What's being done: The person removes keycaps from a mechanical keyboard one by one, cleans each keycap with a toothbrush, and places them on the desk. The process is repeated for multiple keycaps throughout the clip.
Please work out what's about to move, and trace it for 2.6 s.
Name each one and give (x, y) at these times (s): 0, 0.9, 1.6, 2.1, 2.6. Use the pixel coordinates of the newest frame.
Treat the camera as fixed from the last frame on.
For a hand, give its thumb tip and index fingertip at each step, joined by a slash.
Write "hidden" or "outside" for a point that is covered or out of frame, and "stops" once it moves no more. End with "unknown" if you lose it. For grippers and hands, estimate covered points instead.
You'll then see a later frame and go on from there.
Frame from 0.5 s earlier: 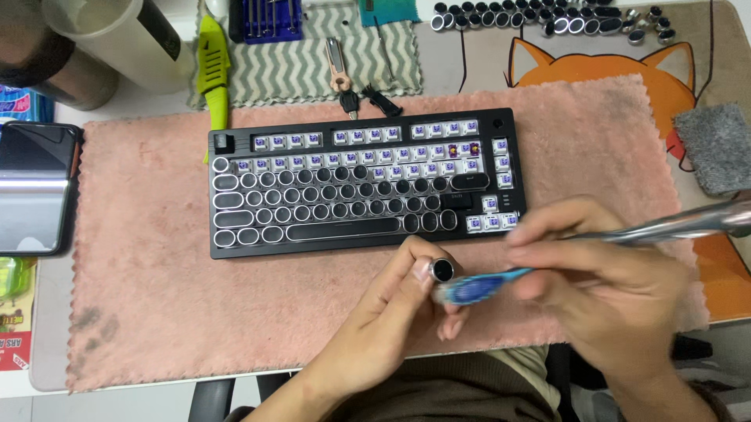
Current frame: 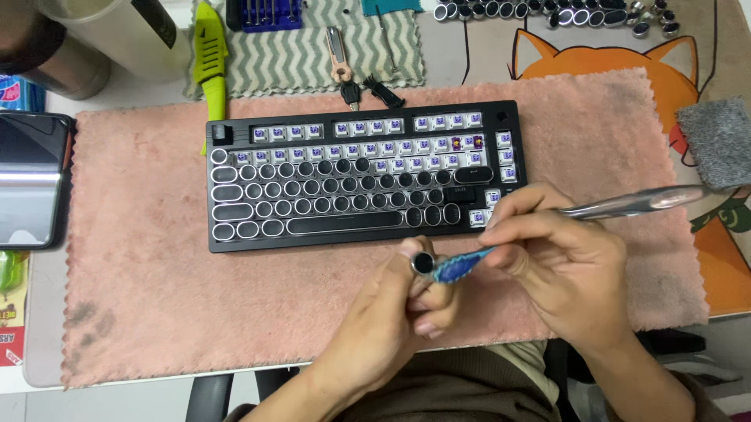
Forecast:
blue and silver toothbrush: (569, 217) (537, 214) (548, 207) (555, 214) (559, 222)
round black keycap with chrome rim: (422, 263) (419, 259) (427, 254) (439, 259) (451, 253)
left hand: (414, 244)/(414, 290) (413, 248)/(420, 282) (417, 253)/(424, 268) (423, 259)/(436, 269) (440, 267)/(450, 269)
right hand: (489, 258)/(484, 238) (483, 238)/(476, 237) (485, 224)/(482, 221) (491, 237)/(482, 231) (490, 253)/(481, 244)

